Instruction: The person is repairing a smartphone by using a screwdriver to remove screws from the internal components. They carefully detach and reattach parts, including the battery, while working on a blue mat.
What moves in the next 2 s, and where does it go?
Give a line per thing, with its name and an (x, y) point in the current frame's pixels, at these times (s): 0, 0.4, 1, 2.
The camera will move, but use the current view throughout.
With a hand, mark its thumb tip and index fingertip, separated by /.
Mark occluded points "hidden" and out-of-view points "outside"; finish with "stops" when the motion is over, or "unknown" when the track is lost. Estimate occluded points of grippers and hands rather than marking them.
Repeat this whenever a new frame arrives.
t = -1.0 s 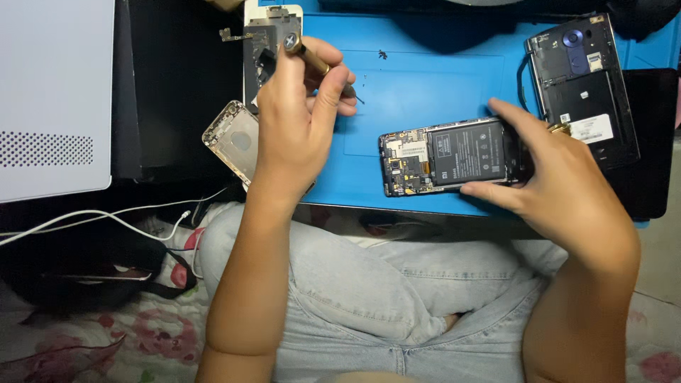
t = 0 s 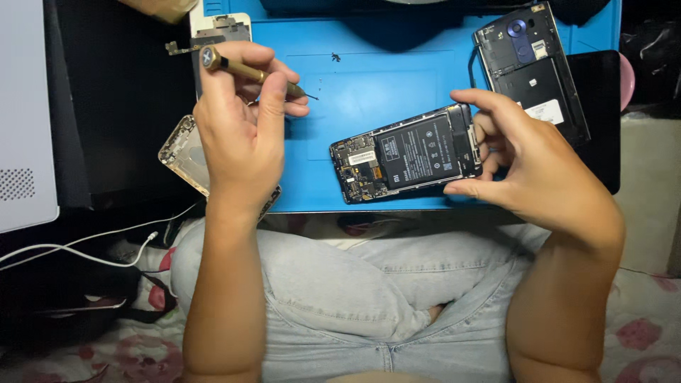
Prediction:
left hand: (274, 73)/(265, 58) (276, 73)/(264, 59) (276, 73)/(264, 59) (274, 76)/(267, 75)
right hand: (451, 196)/(452, 96) (449, 195)/(453, 99) (450, 191)/(451, 106) (406, 198)/(411, 118)

